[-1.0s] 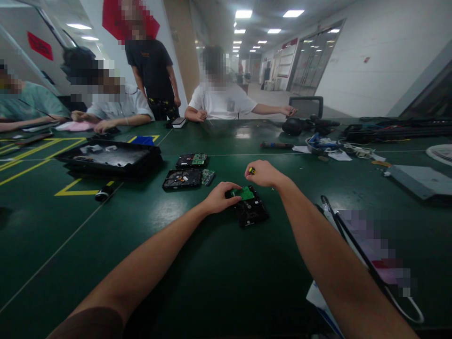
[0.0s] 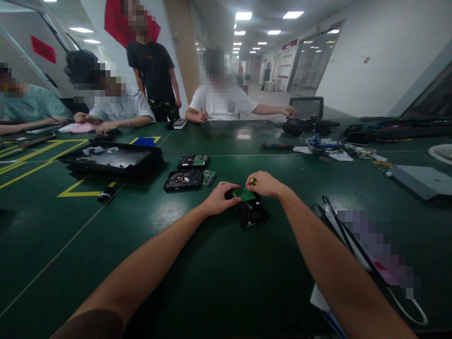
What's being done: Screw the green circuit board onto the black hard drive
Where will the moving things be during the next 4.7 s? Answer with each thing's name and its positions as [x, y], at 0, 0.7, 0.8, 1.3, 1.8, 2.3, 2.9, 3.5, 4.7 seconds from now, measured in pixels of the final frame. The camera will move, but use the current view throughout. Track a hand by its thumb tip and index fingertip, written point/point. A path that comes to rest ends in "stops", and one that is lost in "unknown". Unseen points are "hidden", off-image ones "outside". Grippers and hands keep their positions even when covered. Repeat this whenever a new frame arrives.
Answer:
small yellow and black screwdriver: [252, 182] [252, 185] [253, 185] [254, 182] [265, 161] [257, 167] [256, 167] [257, 170] [254, 175]
right hand: [250, 188]/[248, 188] [250, 192]/[248, 191] [250, 191]/[247, 191] [250, 187]/[249, 188] [260, 165]/[259, 158] [254, 169]/[254, 165] [253, 171]/[252, 167] [252, 174]/[250, 172] [252, 165]/[249, 168]

